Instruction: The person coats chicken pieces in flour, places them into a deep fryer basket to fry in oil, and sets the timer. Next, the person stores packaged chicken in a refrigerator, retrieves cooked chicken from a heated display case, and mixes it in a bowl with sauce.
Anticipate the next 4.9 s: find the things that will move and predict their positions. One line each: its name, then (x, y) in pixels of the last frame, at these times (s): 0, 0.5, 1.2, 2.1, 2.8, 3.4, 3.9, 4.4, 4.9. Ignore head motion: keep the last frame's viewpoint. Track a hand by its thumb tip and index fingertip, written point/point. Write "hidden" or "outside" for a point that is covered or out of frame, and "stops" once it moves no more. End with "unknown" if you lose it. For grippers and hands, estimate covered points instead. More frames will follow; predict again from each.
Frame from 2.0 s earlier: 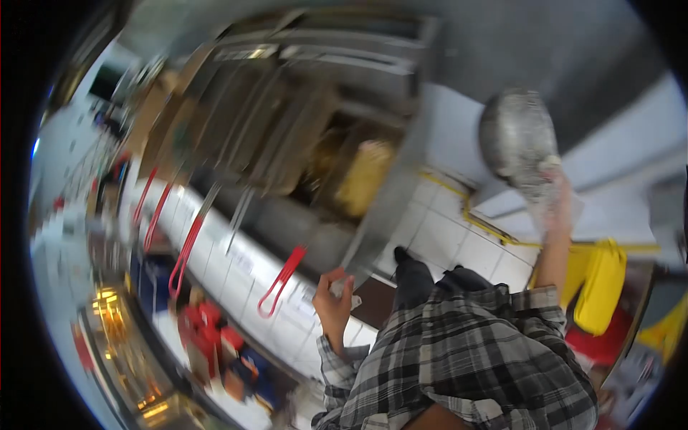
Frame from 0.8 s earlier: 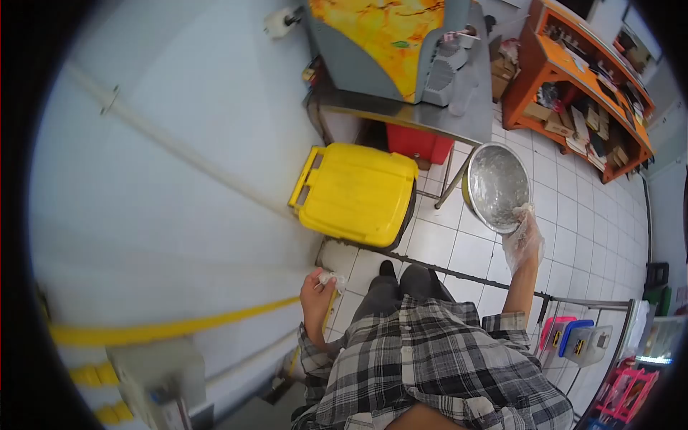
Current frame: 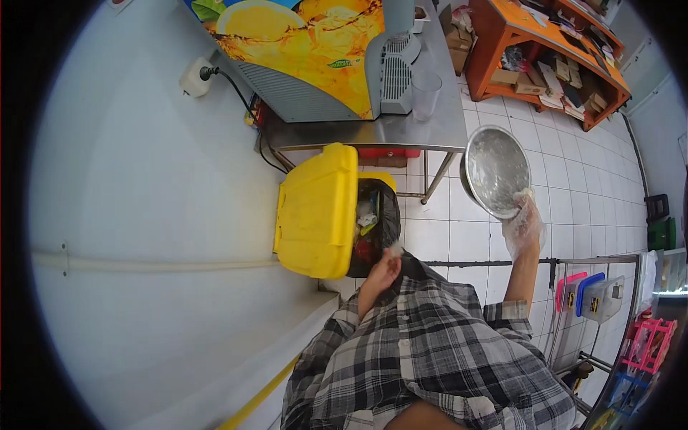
floury steel mixing bowl: (496, 172) (520, 168) (567, 244) (559, 314) (501, 420) (425, 353) (397, 330) stops
left hand: (382, 249)/(394, 251) (400, 196)/(402, 199) (515, 200)/(518, 208) (570, 290)/(562, 296) (532, 408)/(525, 413) outside outside outside outside
right hand: (516, 200)/(515, 196) (535, 196)/(538, 191) (572, 270)/(581, 266) (512, 397)/(515, 390) outside (433, 328)/(424, 334) (407, 311)/(397, 309) (402, 320)/(391, 316) (402, 312)/(394, 310)

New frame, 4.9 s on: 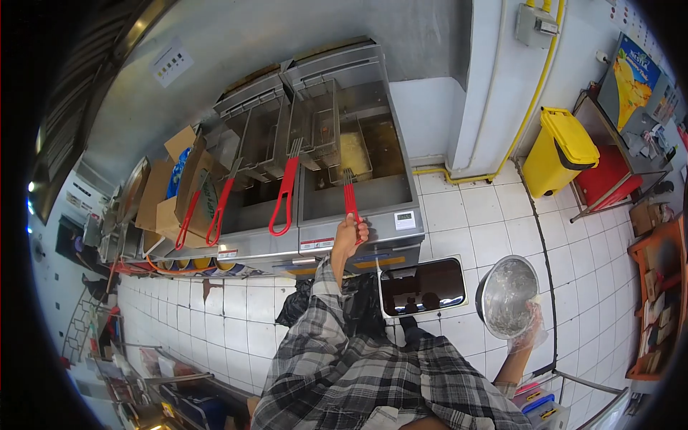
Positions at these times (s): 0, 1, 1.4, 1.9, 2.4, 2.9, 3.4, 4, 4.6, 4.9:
floury steel mixing bowl: (509, 297) (505, 326) (464, 302) (260, 333) (171, 354) (128, 360) (108, 322) (90, 297) (87, 273) (84, 268)
red-handled fryer basket with chicken: (350, 154) (370, 157) (355, 165) (257, 217) hidden hidden hidden hidden hidden hidden
left hand: (351, 212)/(360, 220) (369, 211)/(376, 221) (364, 223)/(379, 228) (212, 370)/(229, 361) (164, 368)/(171, 368) (128, 369)/(134, 368) (110, 328)/(114, 327) (92, 302)/(95, 300) (89, 277)/(92, 277) (86, 271)/(89, 274)
right hand: (531, 304)/(527, 299) (524, 338)/(522, 332) (496, 310)/(491, 302) (257, 320)/(261, 314) (170, 336)/(176, 336) (120, 326)/(121, 335) (111, 295)/(112, 299) (98, 289)/(100, 292) (95, 270)/(95, 268) (94, 274)/(92, 270)

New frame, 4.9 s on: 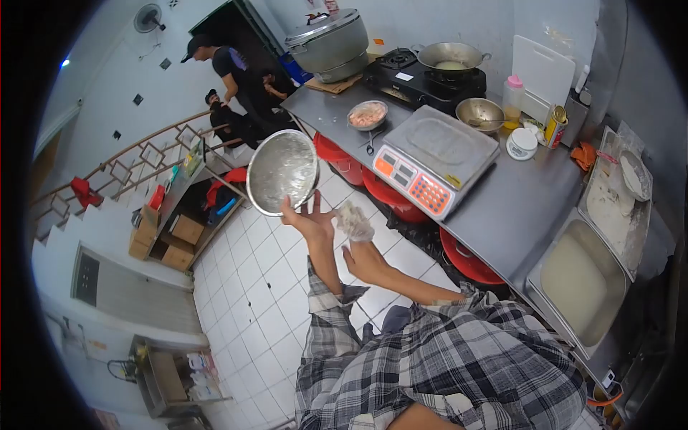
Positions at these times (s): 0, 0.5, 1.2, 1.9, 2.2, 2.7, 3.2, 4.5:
floury steel mixing bowl: (283, 173) (293, 97) (433, 127) (438, 126) (438, 126) (438, 126) (438, 126) (302, 201)
digital scale with orange panel: (434, 159) (434, 159) (434, 159) (434, 159) (434, 159) (434, 159) (434, 159) (313, 222)
clear floury plastic glove: (353, 225) (321, 160) (477, 161) (406, 98) (453, 82) (481, 75) (367, 92) (371, 102)
left hand: (287, 198)/(286, 199) (294, 112)/(288, 123) (415, 123)/(409, 119) (392, 101)/(395, 99) (443, 80)/(449, 77) (468, 65)/(476, 58) (362, 94)/(362, 90) (278, 206)/(291, 209)
right hand: (344, 245)/(348, 217) (324, 168)/(328, 163) (489, 169)/(482, 156) (412, 128)/(416, 113) (448, 213)/(469, 208) (444, 211)/(462, 209) (483, 192)/(484, 190) (347, 222)/(361, 222)

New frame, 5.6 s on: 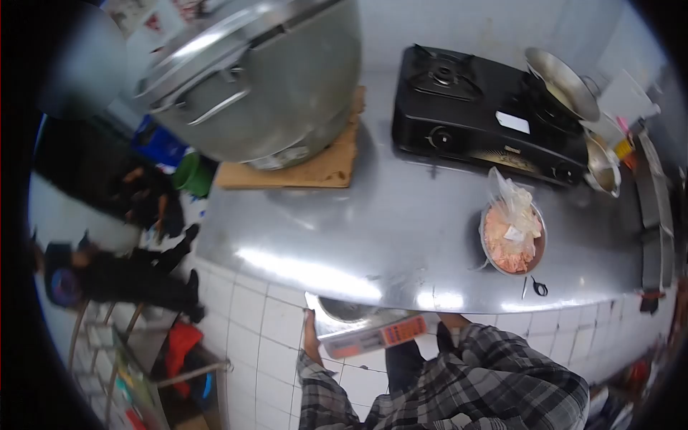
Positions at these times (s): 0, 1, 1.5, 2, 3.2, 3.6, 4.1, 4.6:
digital scale with orange panel: (369, 326) (347, 305) (337, 296) stops
clear floury plastic glove: (512, 204) (512, 204) (487, 211) (201, 255) (175, 177) (187, 137) (196, 118) (193, 121)
steel bowl of packaged raw chicken: (513, 238) (513, 238) (487, 245) (233, 302) (135, 274) (123, 235) (131, 231) (134, 238)
left hand: (307, 309)/(322, 304) (321, 309)/(312, 299) (473, 273)/(465, 258) (214, 332)/(211, 311) (130, 286)/(135, 289) (118, 246)/(122, 247) (124, 242)/(126, 245) (128, 249)/(131, 253)
right hand: (424, 296)/(430, 285) (565, 251)/(567, 238) (527, 251)/(528, 233) (220, 281)/(220, 235) (181, 179)/(185, 175) (197, 144)/(200, 140) (209, 113)/(220, 101) (202, 94)/(199, 78)

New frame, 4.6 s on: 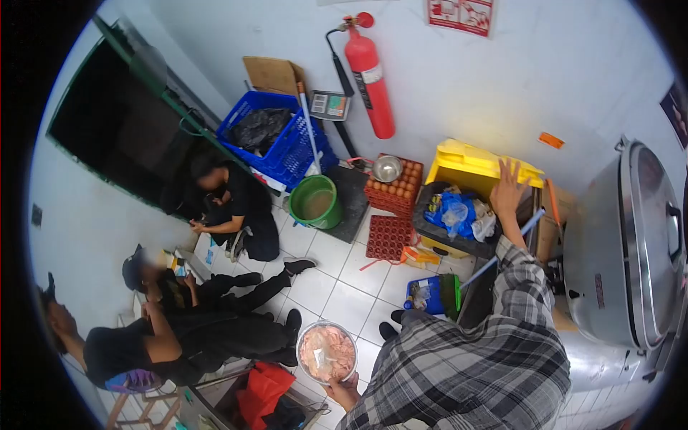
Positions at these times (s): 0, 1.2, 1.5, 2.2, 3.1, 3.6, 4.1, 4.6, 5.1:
steel bowl of packaged raw chicken: (327, 353) (320, 418) outside hidden hidden hidden hidden hidden hidden
yellow trash bin lid: (490, 163) (454, 211) hidden hidden hidden hidden hidden hidden hidden
left hand: (332, 378)/(324, 373) outside/(335, 428) outside unknown
right hand: (500, 185)/(503, 160) (405, 271)/(393, 251) (349, 348)/(335, 342) unknown

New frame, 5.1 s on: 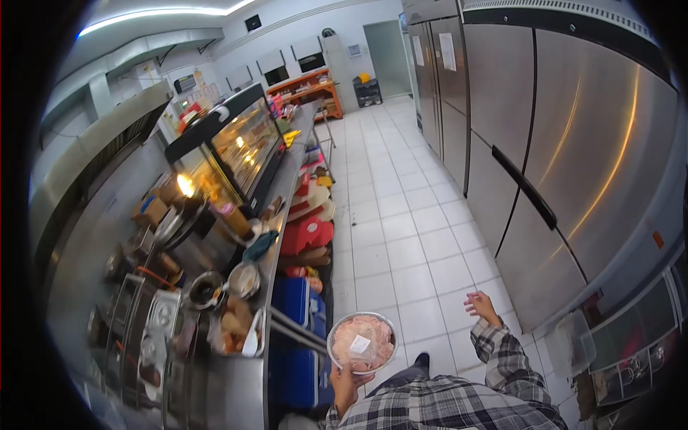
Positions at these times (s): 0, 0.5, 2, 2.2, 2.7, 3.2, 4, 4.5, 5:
steel bowl of packaged raw chicken: (361, 343) (408, 200) (580, 123) (581, 119) hidden hidden hidden hidden hidden
stainless steel refrigerator door: (597, 150) (597, 150) (601, 219) (591, 186) (560, 153) hidden hidden hidden hidden
left hand: (349, 363)/(347, 356) (394, 209)/(395, 211) (571, 123)/(576, 126) (575, 122)/(581, 134) (405, 184)/(406, 187) (354, 281)/(357, 280) (337, 266)/(341, 269) (299, 248)/(295, 251) (266, 230)/(262, 233)
right hand: (469, 297)/(468, 295) (547, 215)/(542, 215) (466, 278)/(474, 284) (475, 253)/(482, 260) (521, 202)/(519, 201) (358, 114)/(352, 104) (311, 115)/(304, 102) (268, 134)/(262, 132) (292, 171)/(285, 171)

